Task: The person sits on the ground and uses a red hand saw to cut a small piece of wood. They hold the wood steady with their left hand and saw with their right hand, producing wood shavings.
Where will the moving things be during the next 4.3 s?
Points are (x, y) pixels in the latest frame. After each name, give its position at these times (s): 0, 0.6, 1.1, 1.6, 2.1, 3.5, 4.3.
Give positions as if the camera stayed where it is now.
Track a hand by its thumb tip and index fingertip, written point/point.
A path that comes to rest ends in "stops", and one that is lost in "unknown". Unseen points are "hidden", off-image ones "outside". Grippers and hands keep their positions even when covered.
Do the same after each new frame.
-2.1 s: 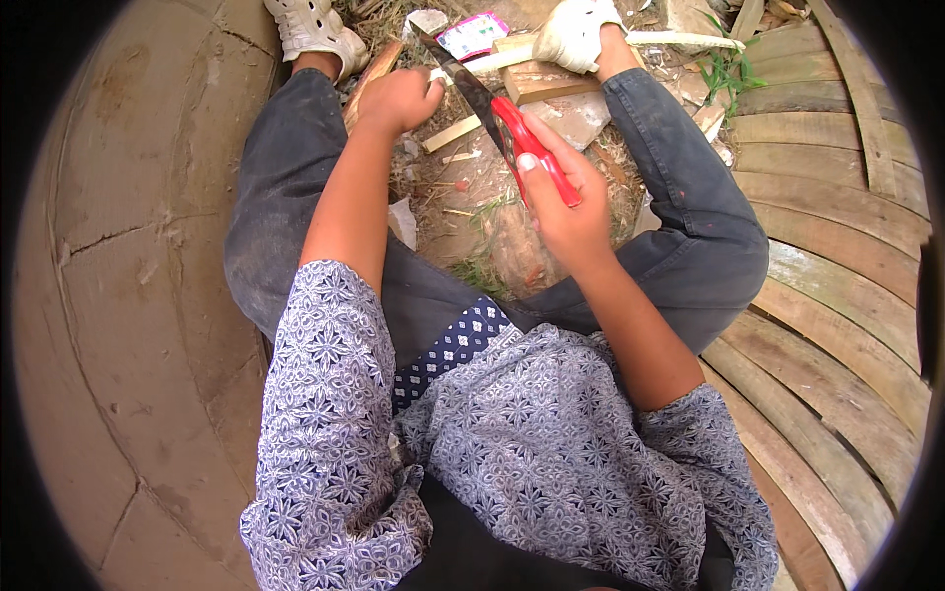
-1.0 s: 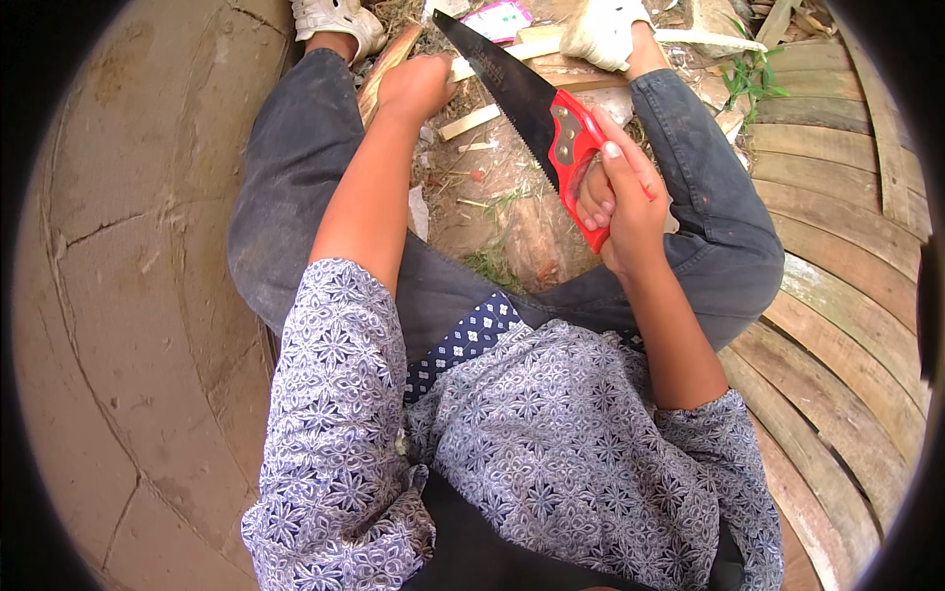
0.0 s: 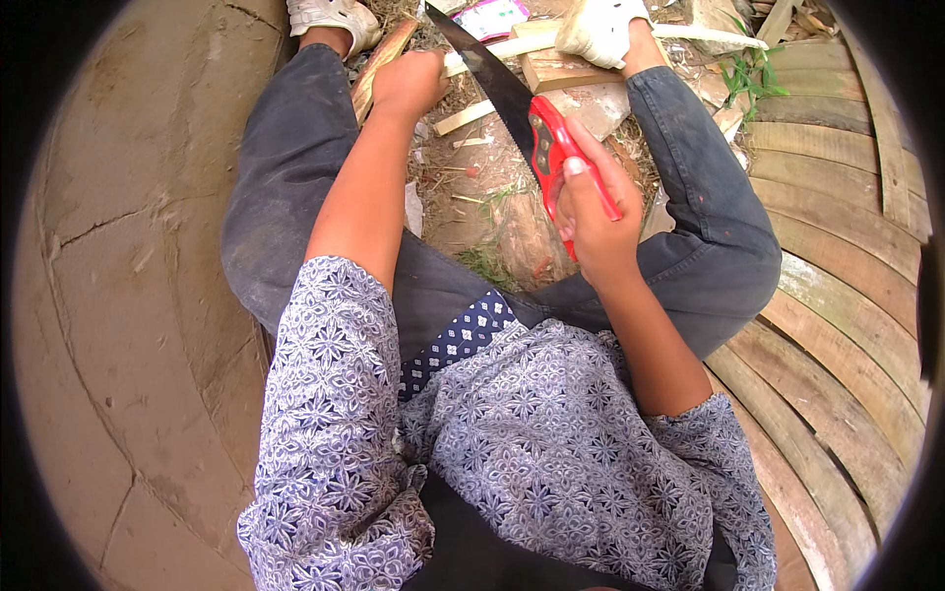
hand saw with red handle: (529, 118) (518, 98) (504, 80) (492, 64) (492, 73) (507, 107) (531, 143)
right hand: (573, 168)/(569, 131) (561, 126)/(553, 97) (545, 101)/(540, 76) (531, 81)/(527, 60) (526, 101)/(526, 77) (535, 147)/(538, 108) (566, 201)/(573, 154)

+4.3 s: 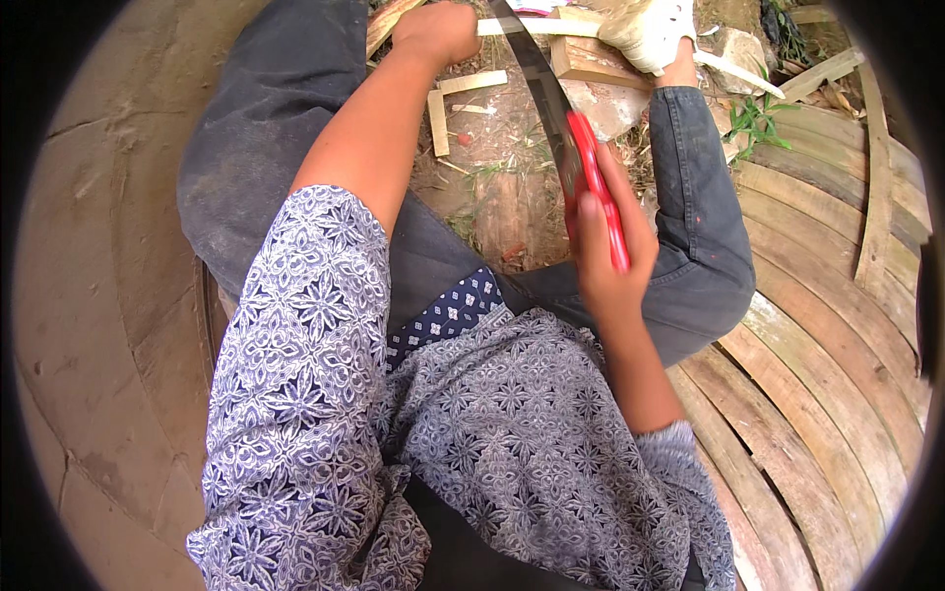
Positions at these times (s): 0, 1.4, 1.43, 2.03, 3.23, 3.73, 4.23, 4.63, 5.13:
hand saw with red handle: (565, 129) (546, 88) (550, 85) (557, 85) (574, 167) (555, 57) (549, 47) (549, 53) (585, 171)
long pale wooden strip: (588, 28) (593, 30) (596, 33) (609, 51) stops
left hand: (461, 40)/(450, 38) (477, 42)/(468, 37) (480, 42)/(471, 37) (499, 48)/(486, 38) (472, 45)/(460, 36) stops
right hand: (588, 197)/(604, 152) (564, 144)/(577, 108) (567, 140)/(579, 105) (574, 142)/(588, 106) (585, 252)/(604, 204) (575, 107)/(585, 75) (566, 83)/(576, 55) (566, 91)/(573, 63) (598, 248)/(610, 204)

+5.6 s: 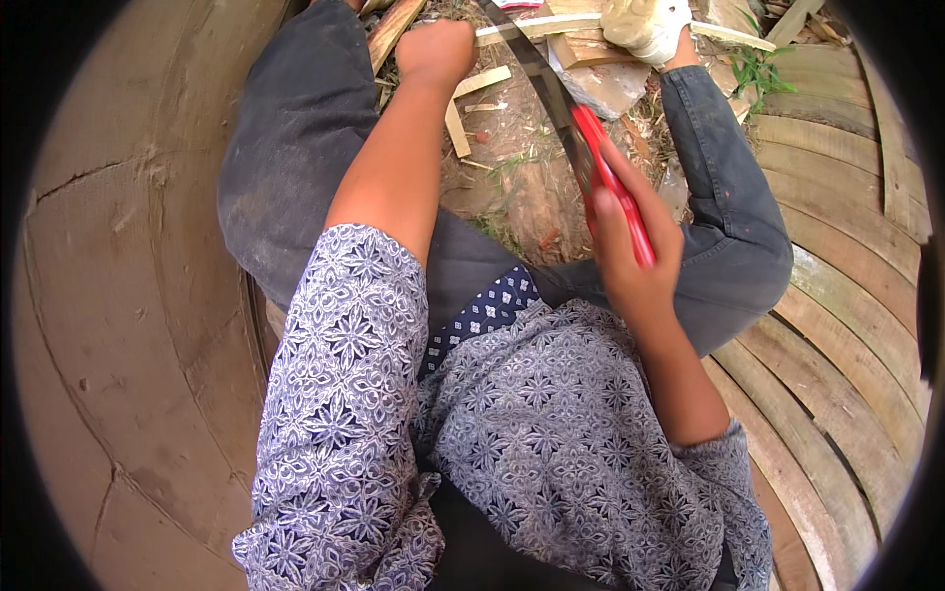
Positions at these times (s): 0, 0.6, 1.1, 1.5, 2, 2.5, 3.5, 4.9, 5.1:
hand saw with red handle: (571, 121) (556, 76) (564, 77) (563, 82) (551, 76) (571, 101) (555, 70) (559, 80) (557, 79)
left hand: (464, 49)/(455, 46) (472, 44)/(459, 35) (483, 51)/(468, 44) (487, 52)/(461, 42) (488, 52)/(458, 41) (489, 53)/(461, 41) (480, 48)/(462, 42) (460, 55)/(462, 55) (460, 55)/(459, 54)
right hand: (605, 189)/(609, 144) (583, 123)/(585, 89) (602, 124)/(603, 88) (593, 131)/(597, 95) (581, 124)/(581, 87) (609, 160)/(609, 120) (598, 103)/(591, 74) (590, 130)/(588, 97) (593, 128)/(590, 95)

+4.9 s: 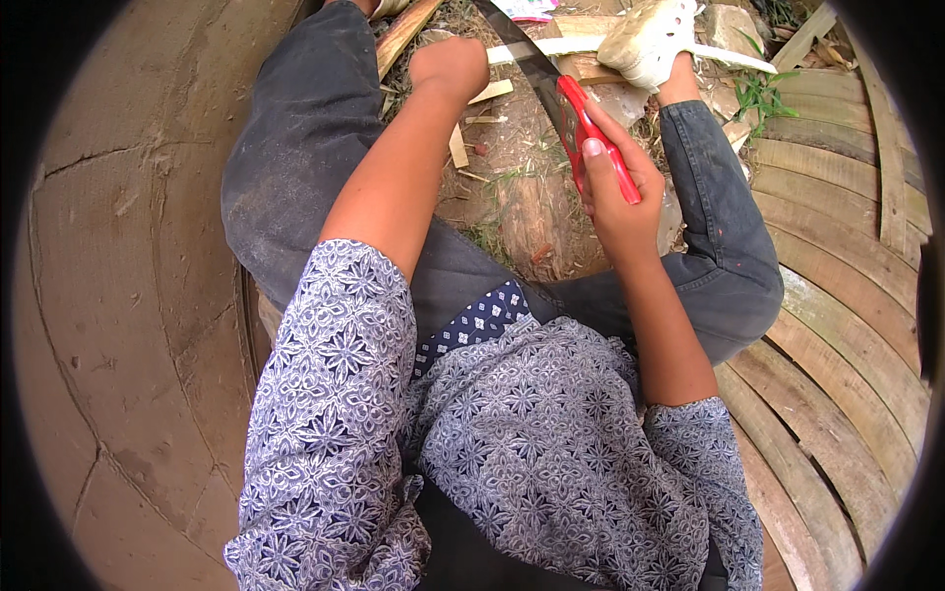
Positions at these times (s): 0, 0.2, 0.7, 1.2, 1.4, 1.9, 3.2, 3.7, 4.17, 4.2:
hand saw with red handle: (558, 96) (555, 94) (583, 158) (559, 100) (594, 174) (573, 128) (549, 99) (593, 162) (551, 100) (559, 115)
long pale wooden strip: (594, 43) (590, 43) (582, 43) (593, 45) (578, 43) (594, 42) (578, 32) stops
right hand: (586, 146)/(586, 113) (588, 145)/(588, 111) (621, 227)/(623, 185) (587, 150)/(587, 116) (628, 240)/(627, 201) (605, 193)/(609, 153) (577, 156)/(579, 117) (629, 237)/(631, 192) (585, 162)/(590, 122) (591, 183)/(596, 141)

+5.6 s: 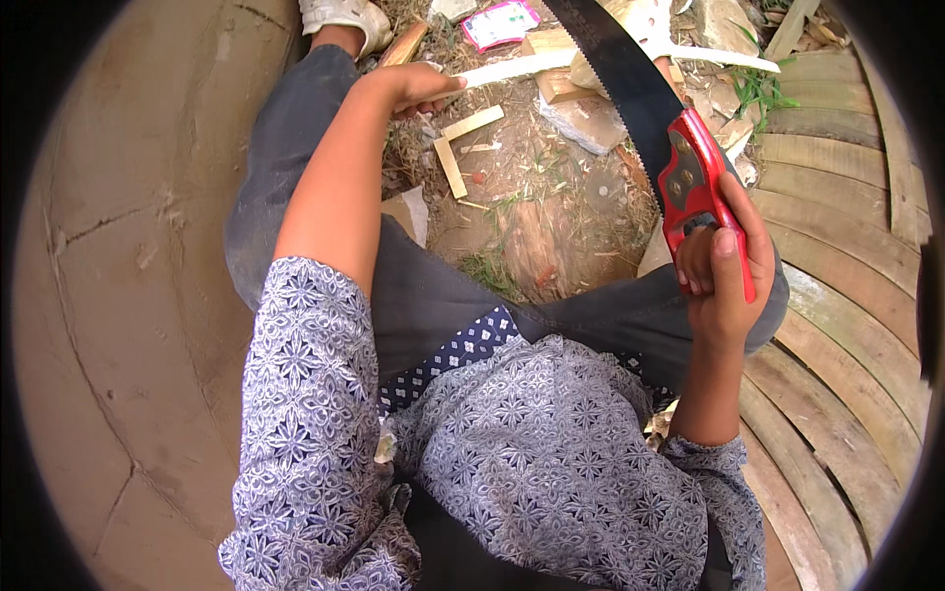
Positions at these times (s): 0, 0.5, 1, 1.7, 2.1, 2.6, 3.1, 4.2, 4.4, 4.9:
hand saw with red handle: (657, 126) (635, 124) (608, 127) (660, 159) (623, 146) (589, 146) (567, 146) (560, 150) (559, 151) (551, 146)
long pale wooden strip: (564, 58) (549, 56) (535, 62) (562, 59) (533, 64) (544, 62) (649, 55) (650, 58) (638, 57) (640, 54)
short pale wood offcut: (455, 83) (454, 73) (445, 151) (464, 100) (476, 71) (497, 61) (499, 64) (502, 64) (495, 64) hidden
left hand: (466, 85)/(432, 108) (438, 76)/(415, 75) (433, 156)/(432, 150) (501, 73)/(500, 54) (526, 68)/(524, 55) (546, 63)/(547, 58) (564, 40)/(563, 36) (539, 29)/(554, 24) (510, 30)/(529, 17) (539, 31)/(549, 33)
right hand: (722, 233)/(712, 175) (713, 236)/(693, 176) (674, 210)/(658, 167) (714, 257)/(710, 209) (706, 277)/(703, 220) (687, 296)/(684, 229) (671, 287)/(667, 221) unknown

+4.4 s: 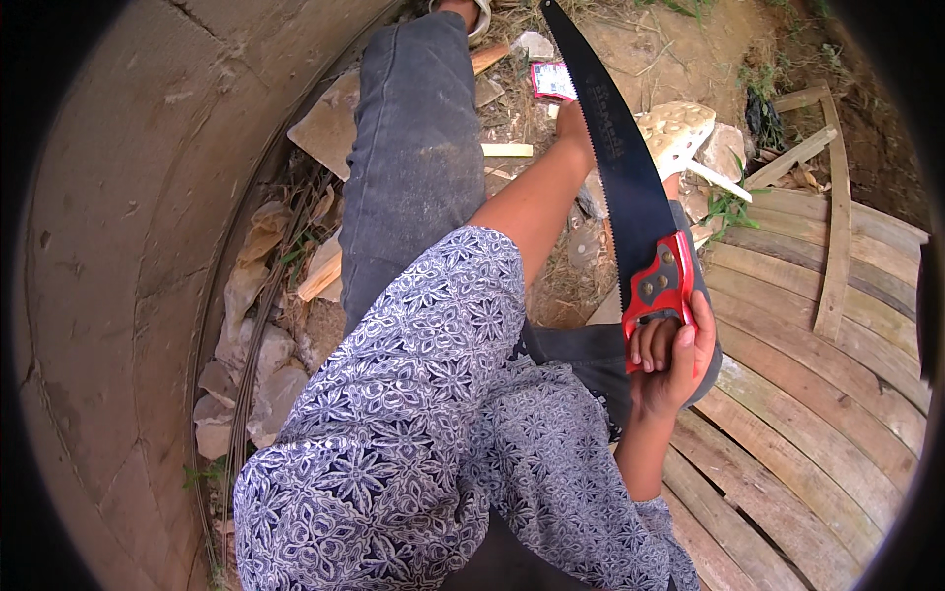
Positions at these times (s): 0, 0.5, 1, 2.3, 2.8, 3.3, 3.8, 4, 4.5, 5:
hand saw with red handle: (638, 213) (638, 207) (708, 246) (615, 192) (614, 192) (629, 180) (620, 156) (607, 165) (607, 157) (618, 161)
long pale wooden strip: (697, 168) (696, 166) (615, 132) (644, 143) (648, 142) stops
left hand: (583, 90)/(604, 89) (608, 104)/(609, 108) (577, 126)/(567, 115) (526, 115)/(514, 99) (525, 118)/(511, 99) (511, 105)/(506, 93) (519, 107)/(514, 97) (512, 104)/(510, 96) (512, 98)/(514, 94) (519, 106)/(520, 100)
right hand: (689, 331)/(692, 285) (689, 330)/(691, 283) (728, 361)/(739, 320) (625, 246)/(620, 226) (616, 245)/(614, 224) (634, 234)/(622, 216) (625, 196)/(612, 182) (616, 220)/(605, 206) (616, 198)/(605, 187) (637, 212)/(621, 201)

